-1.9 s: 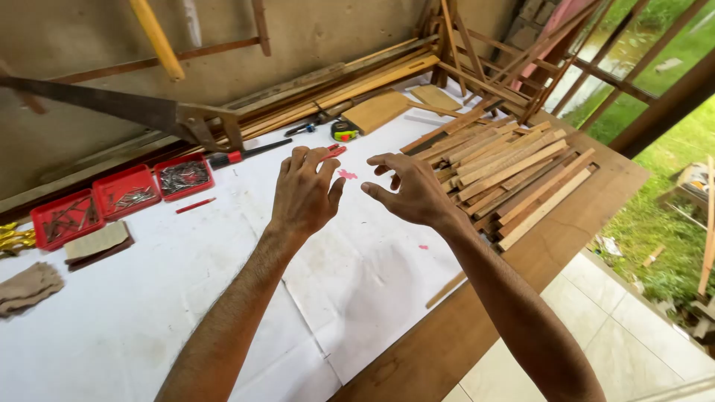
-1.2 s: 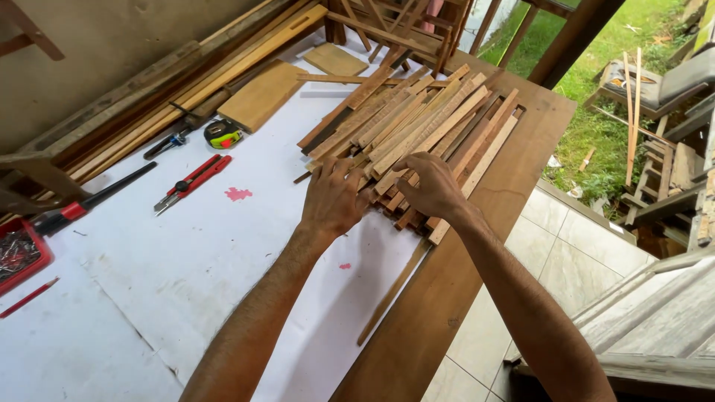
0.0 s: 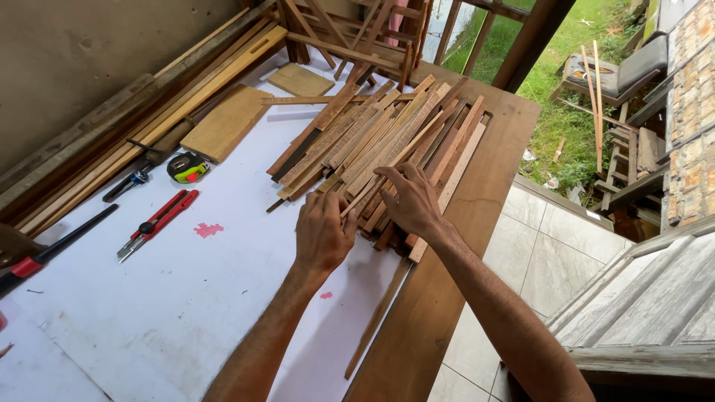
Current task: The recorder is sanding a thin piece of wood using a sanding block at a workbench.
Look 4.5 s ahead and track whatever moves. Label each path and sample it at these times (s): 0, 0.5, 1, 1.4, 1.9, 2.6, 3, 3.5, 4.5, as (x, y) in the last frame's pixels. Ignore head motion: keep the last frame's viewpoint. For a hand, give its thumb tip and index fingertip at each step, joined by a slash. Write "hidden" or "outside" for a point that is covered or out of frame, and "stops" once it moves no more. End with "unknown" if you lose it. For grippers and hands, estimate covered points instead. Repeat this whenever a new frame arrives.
thin wooden strip: (397, 160) (349, 193) (284, 232) (196, 293) outside outside outside outside outside
left hand: (354, 211)/(343, 209) (284, 237)/(270, 234) (183, 295)/(164, 283) (84, 372)/(55, 362) outside outside outside outside outside
right hand: (382, 194)/(377, 170) (348, 200)/(352, 189) (265, 251)/(264, 240) (158, 334)/(147, 315) outside outside outside outside outside

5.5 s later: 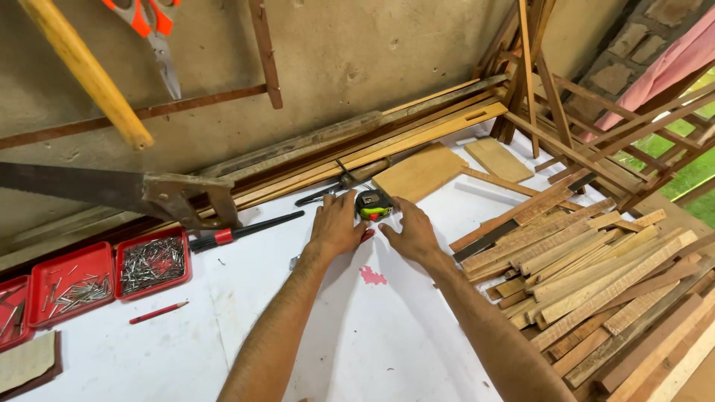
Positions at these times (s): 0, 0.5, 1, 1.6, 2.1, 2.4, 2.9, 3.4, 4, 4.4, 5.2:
black and green tape measure: (374, 204) (393, 207) (392, 235) (233, 349) outside outside outside outside outside outside outside
red utility knife: (333, 248) (329, 229) (321, 228) stops
left hand: (366, 226)/(353, 192) (387, 232)/(384, 191) (390, 281)/(384, 225) outside/(146, 391) outside outside outside outside outside outside outside
right hand: (381, 226)/(395, 197) (392, 229)/(414, 199) (396, 282)/(405, 237) outside/(228, 367) outside outside outside outside outside outside outside

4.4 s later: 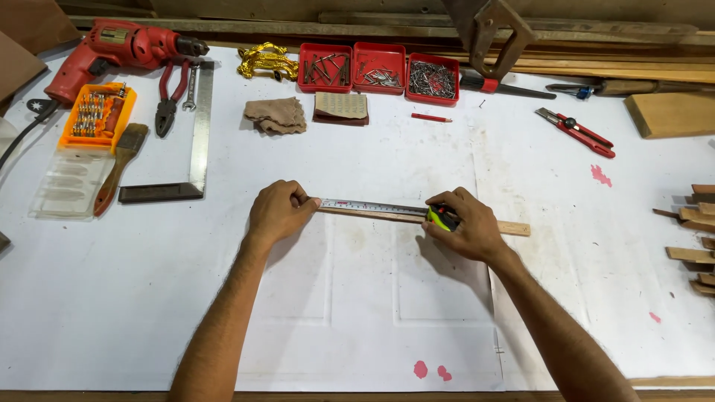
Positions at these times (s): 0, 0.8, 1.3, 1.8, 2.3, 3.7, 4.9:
black and green tape measure: (444, 217) (463, 214) (561, 238) (564, 239) (562, 240) (258, 209) (227, 226)
left hand: (319, 204)/(303, 210) (334, 199)/(321, 202) (437, 220)/(422, 220) (433, 223)/(421, 221) (432, 223)/(420, 223) (213, 226)/(206, 222) (277, 211)/(278, 202)
right hand: (426, 226)/(431, 206) (447, 225)/(454, 206) (545, 249)/(549, 233) (555, 239)/(556, 235) (553, 241)/(556, 235) (241, 245)/(248, 191) (347, 230)/(343, 193)

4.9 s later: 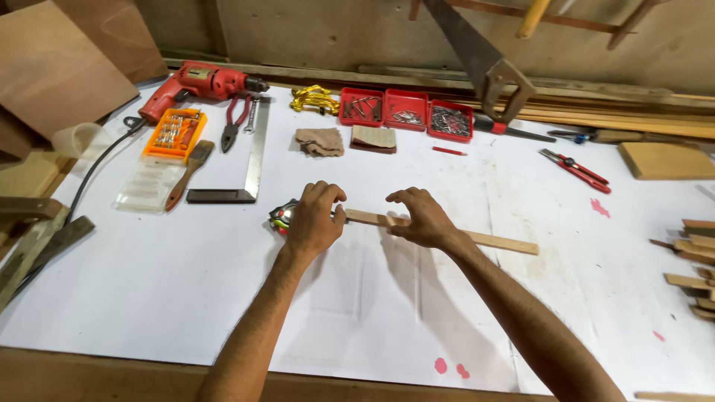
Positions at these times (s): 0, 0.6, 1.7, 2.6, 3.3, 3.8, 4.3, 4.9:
thin wooden strip: (436, 231) (437, 235) (500, 236) stops
folded sandpaper block: (373, 138) (373, 138) (373, 138) (373, 138) (373, 138) (373, 138) (372, 153) (392, 167)
left hand: (339, 208)/(341, 200) (417, 233)/(414, 225) (506, 227)/(498, 206) (507, 225)/(504, 211) (487, 209)/(484, 194) (389, 178)/(383, 166) (370, 164)/(360, 156) (377, 169)/(363, 140)
right hand: (390, 232)/(389, 201) (477, 250)/(475, 240) (509, 255)/(516, 242) (505, 248)/(513, 228) (508, 233)/(516, 216) (425, 195)/(427, 181) (386, 155)/(392, 146) (407, 174)/(414, 149)

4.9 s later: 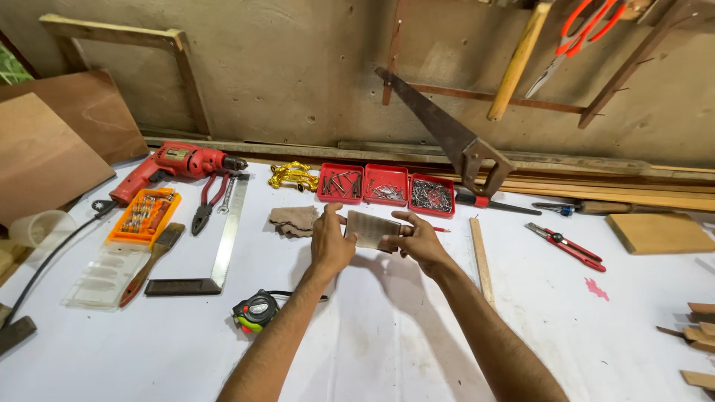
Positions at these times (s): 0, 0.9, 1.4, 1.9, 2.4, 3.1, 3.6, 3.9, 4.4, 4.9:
thin wooden strip: (486, 285) (486, 285) (486, 285) (486, 285) (486, 285) (486, 285) (486, 285) (486, 285) (486, 285) (499, 323)
folded sandpaper block: (372, 231) (523, 307) (496, 343) (492, 307) (487, 275) (496, 348) (486, 273) (484, 275) (489, 330) (486, 271)
left hand: (354, 236)/(339, 207) (506, 314)/(513, 300) (500, 378)/(502, 348) (490, 327)/(487, 302) (478, 288)/(483, 268) (479, 368)/(494, 345) (476, 287)/(483, 268) (471, 284)/(482, 268) (476, 349)/(484, 326) (477, 287)/(483, 268)
right hand: (385, 242)/(393, 215) (565, 322)/(551, 302) (518, 379)/(509, 349) (505, 330)/(498, 301) (499, 289)/(489, 269) (515, 378)/(506, 345) (503, 294)/(494, 269) (496, 295)/(491, 269) (507, 355)/(497, 327) (503, 290)/(493, 267)

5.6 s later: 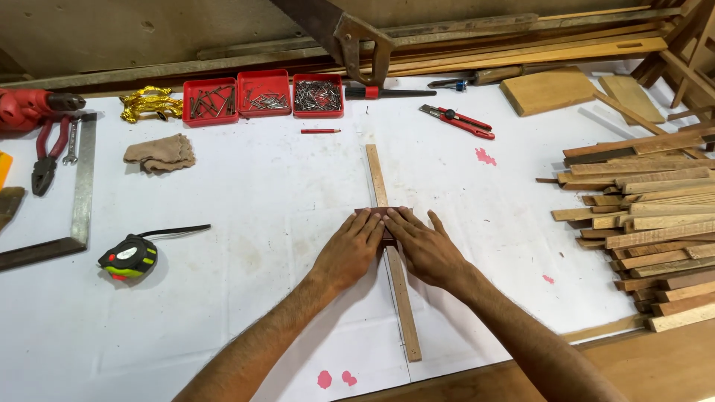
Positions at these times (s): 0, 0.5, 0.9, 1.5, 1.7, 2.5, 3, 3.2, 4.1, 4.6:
thin wooden strip: (391, 248) (396, 245) (402, 254) (388, 233) (387, 219) (385, 207) stops
folded sandpaper block: (383, 223) (378, 173) (404, 150) (428, 159) (428, 159) (432, 154) (391, 177) (346, 190) (218, 197) (254, 189)
left hand: (372, 244)/(379, 221) (369, 190)/(374, 170) (378, 175)/(367, 158) (396, 210)/(374, 210) (392, 196)/(371, 195) (396, 181)/(371, 175) (375, 176)/(356, 176) (318, 190)/(316, 192) (198, 238)/(213, 237) (219, 219)/(230, 223)
right hand: (399, 243)/(386, 216) (390, 190)/(380, 169) (427, 172)/(414, 145) (393, 198)/(386, 182) (391, 185)/(386, 170) (430, 173)/(442, 152) (420, 162)/(395, 181) (380, 170)/(360, 191) (270, 190)/(265, 189) (293, 193)/(291, 197)

